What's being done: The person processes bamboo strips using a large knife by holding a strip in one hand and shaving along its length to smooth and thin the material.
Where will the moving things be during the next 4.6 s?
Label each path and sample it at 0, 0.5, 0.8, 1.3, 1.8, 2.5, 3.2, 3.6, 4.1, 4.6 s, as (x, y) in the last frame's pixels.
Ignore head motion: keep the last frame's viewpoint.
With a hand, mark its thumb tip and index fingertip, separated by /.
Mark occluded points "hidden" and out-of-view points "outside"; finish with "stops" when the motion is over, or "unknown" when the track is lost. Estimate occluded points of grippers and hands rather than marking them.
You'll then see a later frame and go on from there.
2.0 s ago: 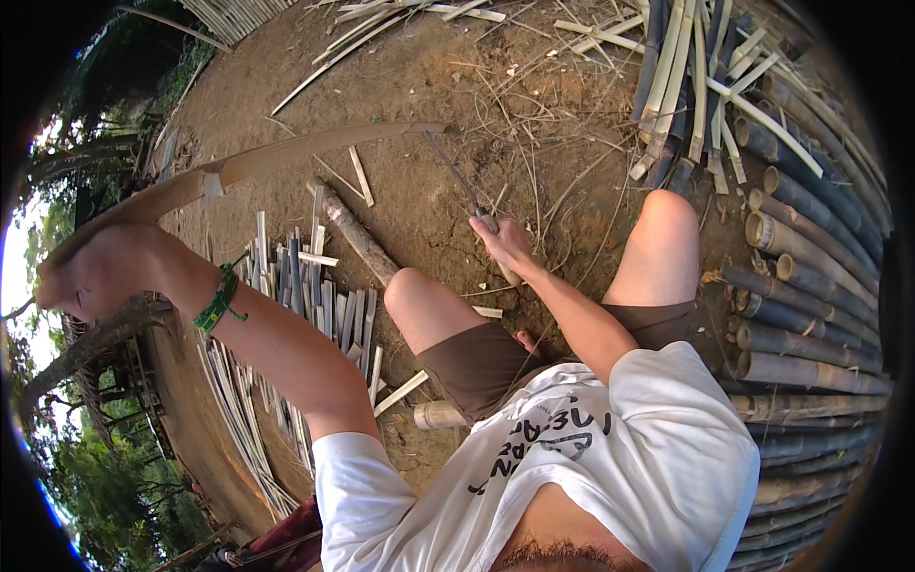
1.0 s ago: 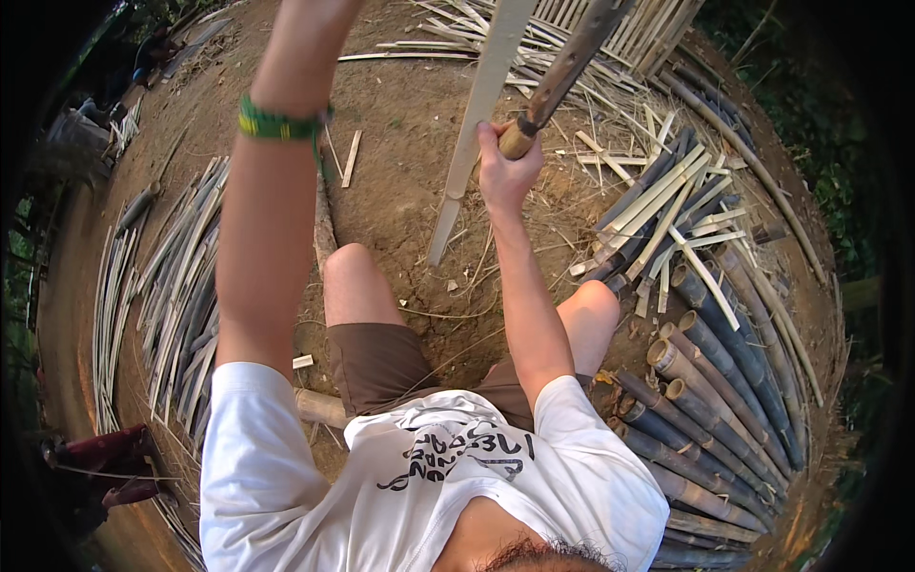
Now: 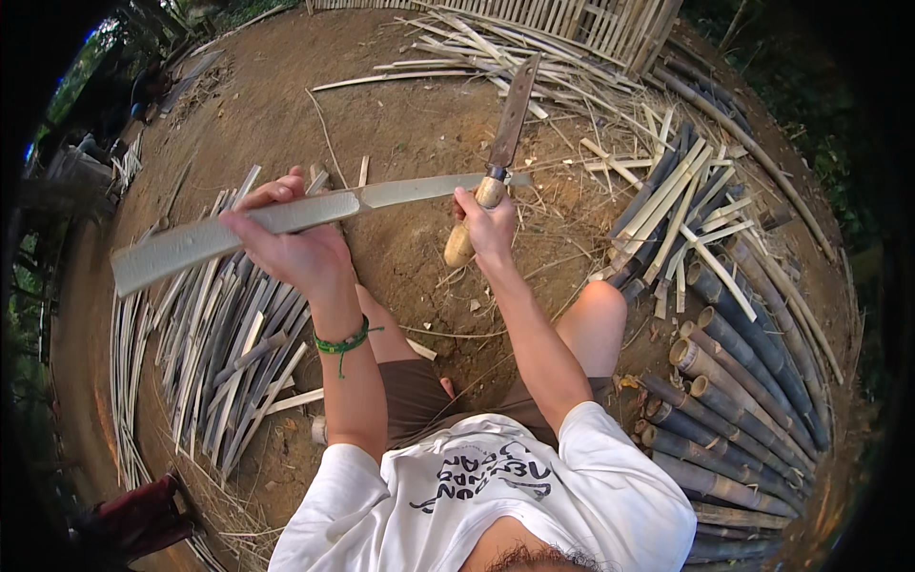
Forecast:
large knife with wooden handle: (502, 154) (391, 222) (420, 221) (417, 216) (429, 213) (437, 214) (385, 228) (391, 222) (478, 224) (477, 219)
bamboo strip, dark outside and pale inside: (343, 204) (372, 202) (391, 203) (397, 187) (380, 168) (380, 147) (357, 173) (375, 179) (409, 166) (376, 155)
left hand: (225, 226)/(263, 194) (231, 198)/(307, 203) (236, 197)/(308, 212) (235, 168)/(306, 191) (231, 118)/(286, 149) (220, 131)/(303, 118) (204, 214)/(299, 155) (210, 225)/(314, 159) (235, 177)/(312, 138) (200, 152)/(285, 120)
right hand: (457, 191)/(471, 194) (430, 296)/(442, 299) (442, 283)/(453, 289) (449, 263)/(456, 282) (444, 255)/(455, 279) (441, 256)/(441, 280) (421, 286)/(434, 294) (431, 289)/(440, 288) (471, 260)/(471, 286) (477, 245)/(478, 271)

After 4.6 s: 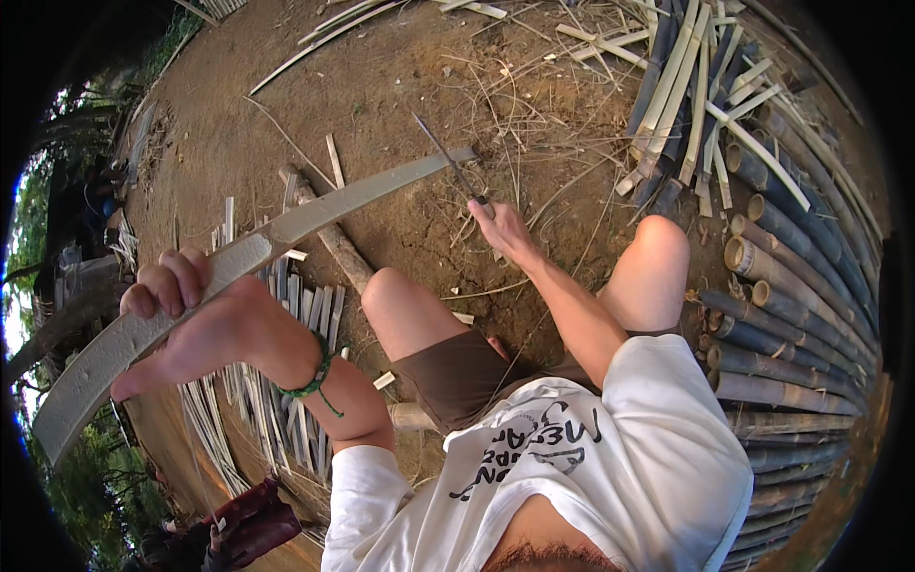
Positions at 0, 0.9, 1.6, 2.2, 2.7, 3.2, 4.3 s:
large knife with wooden handle: (459, 173) (451, 171) (420, 178) (470, 175) (450, 181) (474, 180) (460, 194)
bamboo strip, dark outside and pale inside: (260, 246) (259, 249) (241, 189) (263, 157) (261, 192) (270, 161) (273, 129)
left hand: (120, 419)/(152, 298) (117, 414)/(148, 305) (73, 309)/(129, 225) (68, 286)/(129, 182) (80, 321)/(136, 211) (54, 293)/(121, 191) (69, 123)/(113, 121)
right hand: (468, 205)/(483, 229) (475, 202)/(494, 225) (452, 212)/(471, 235) (481, 210)/(497, 232) (473, 206)/(489, 232) (478, 204)/(488, 234) (475, 219)/(485, 244)

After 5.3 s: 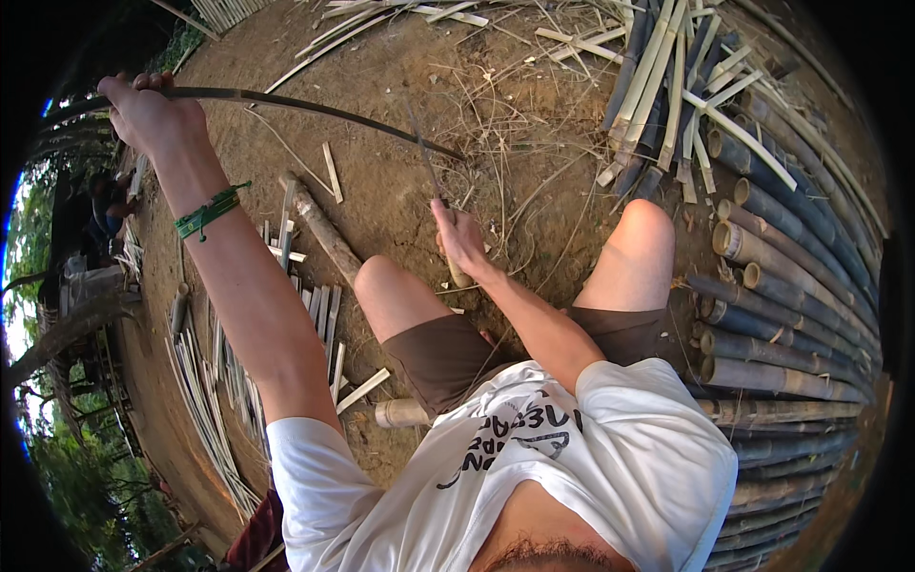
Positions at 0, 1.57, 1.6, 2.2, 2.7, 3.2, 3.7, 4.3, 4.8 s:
large knife with wooden handle: (435, 183) (414, 189) (417, 188) (438, 191) (456, 178) (424, 182) (434, 182) (473, 187) (485, 197)
bamboo strip, dark outside and pale inside: (254, 97) (222, 198) (222, 197) (235, 201) (232, 197) (231, 194) (234, 184) (242, 134) (239, 139)
left hand: (110, 90)/(128, 87) (104, 266)/(141, 222) (105, 267)/(141, 222) (100, 280)/(140, 229) (105, 264)/(142, 226) (106, 251)/(141, 218) (101, 243)/(138, 206) (100, 158)/(143, 136) (90, 171)/(113, 159)
right hand: (435, 204)/(443, 235) (433, 218)/(438, 219) (436, 217)/(441, 217) (455, 215)/(462, 211) (471, 194)/(461, 210) (442, 206)/(453, 209) (447, 217)/(454, 213) (468, 207)/(479, 212) (484, 219)/(486, 230)

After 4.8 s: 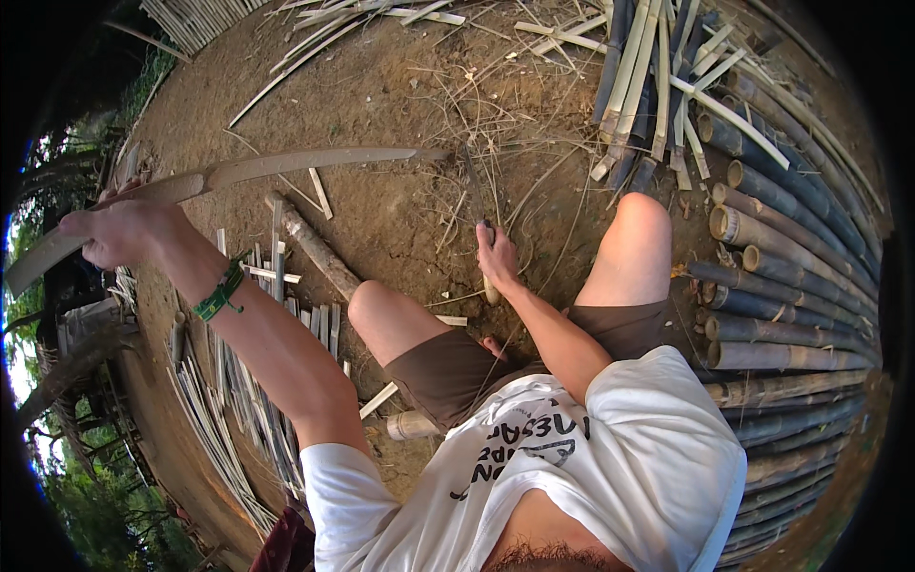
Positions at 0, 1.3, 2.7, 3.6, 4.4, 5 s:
large knife with wooden handle: (478, 203) (461, 189) (476, 225) stops
bamboo strip, dark outside and pale inside: (217, 176) (213, 210) (371, 174) (311, 329) (272, 402) hidden
left hand: (66, 235)/(89, 215) (63, 277)/(101, 253) (289, 293)/(313, 245) (365, 396)/(326, 398) (301, 423)/(271, 426) (370, 321)/(351, 310)
right hand: (479, 226)/(482, 236) (464, 207)/(476, 215) (366, 135)/(359, 139) (304, 357)/(306, 303) (513, 118)/(516, 109) (633, 247)/(644, 245)

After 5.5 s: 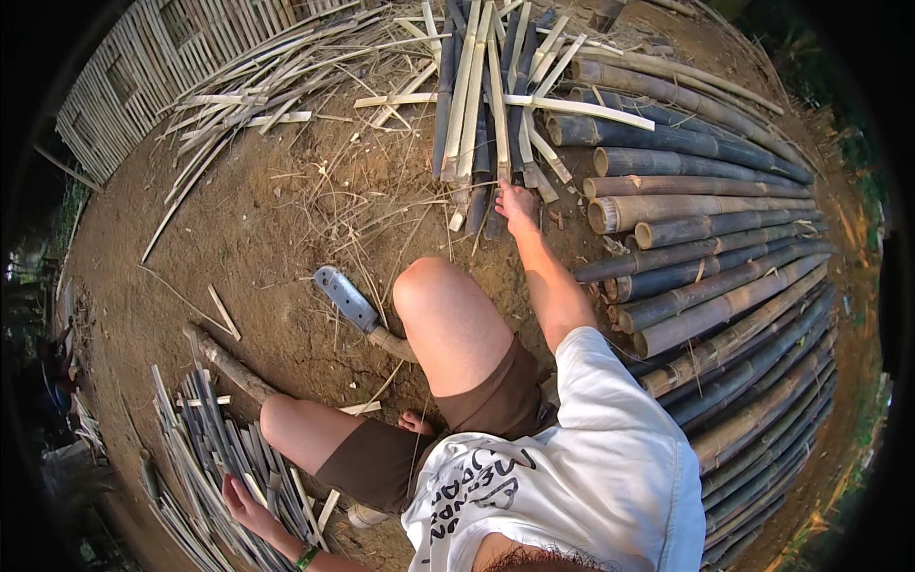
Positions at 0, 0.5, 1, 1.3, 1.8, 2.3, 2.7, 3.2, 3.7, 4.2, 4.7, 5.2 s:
large knife with wooden handle: (362, 315) (362, 315) (362, 315) (362, 315) (362, 315) (362, 313) (355, 306) (191, 317) (171, 351) (167, 384) (258, 313) (326, 282)
bamboo strip, dark outside and cream inside: (499, 114) (515, 86) (335, 190) (246, 338) (221, 383) (128, 434) (113, 361) (107, 323) (120, 320) (108, 365) (121, 358) (119, 338)
left hand: (233, 482)/(226, 474) (237, 441)/(219, 422) (306, 353)/(271, 322) (319, 388)/(273, 363) (247, 415)/(234, 415) (96, 509)/(91, 493) unknown
right hand: (499, 179)/(502, 187) (522, 145)/(518, 155) (396, 311)/(396, 312) (327, 400)/(335, 408) (292, 411)/(299, 424) (394, 349)/(387, 320) (349, 335)/(368, 336) (229, 380)/(235, 374) (211, 427)/(225, 406) (230, 427)/(246, 406) (283, 351)/(302, 348) (333, 294)/(347, 313)

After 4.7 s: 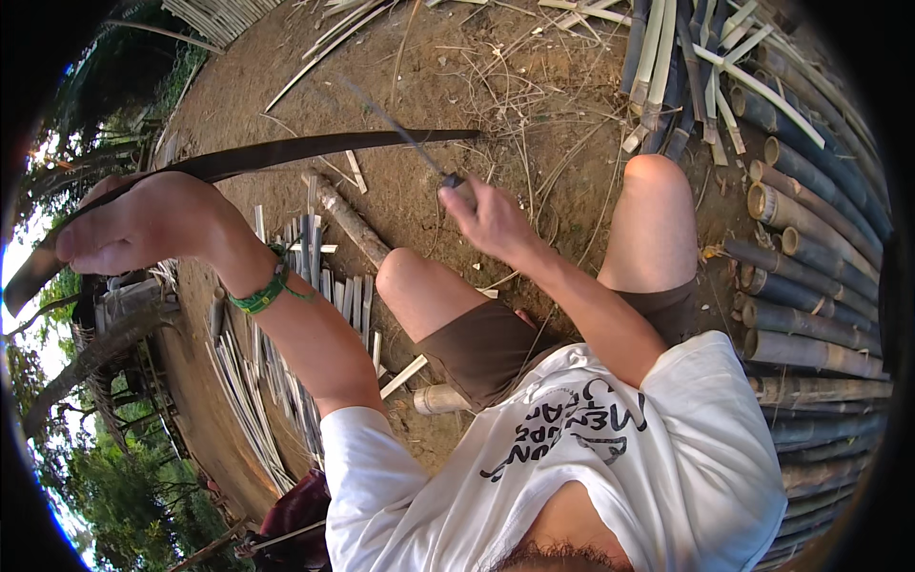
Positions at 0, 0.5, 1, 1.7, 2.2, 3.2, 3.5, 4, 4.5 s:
large knife with wooden handle: (423, 153) (490, 153) (525, 154) (421, 154) (439, 162) (434, 161) (443, 163) (437, 158) (479, 161)
bamboo strip, dark outside and cream inside: (243, 159) (245, 139) (256, 118) (236, 144) (245, 147) (241, 117) (241, 120) (247, 126) (253, 112)
left hand: (63, 257)/(99, 204) (58, 223)/(93, 180) (61, 204)/(93, 171) (63, 214)/(92, 188) (60, 222)/(89, 199) (62, 171)/(88, 159) (59, 214)/(85, 156) (69, 239)/(101, 164) (67, 246)/(97, 141)
right hand: (443, 197)/(460, 203) (496, 166)/(503, 190) (513, 166)/(520, 190) (436, 192)/(447, 206) (449, 191)/(458, 209) (454, 194)/(464, 209) (458, 197)/(469, 211) (455, 199)/(469, 219) (480, 186)/(486, 214)

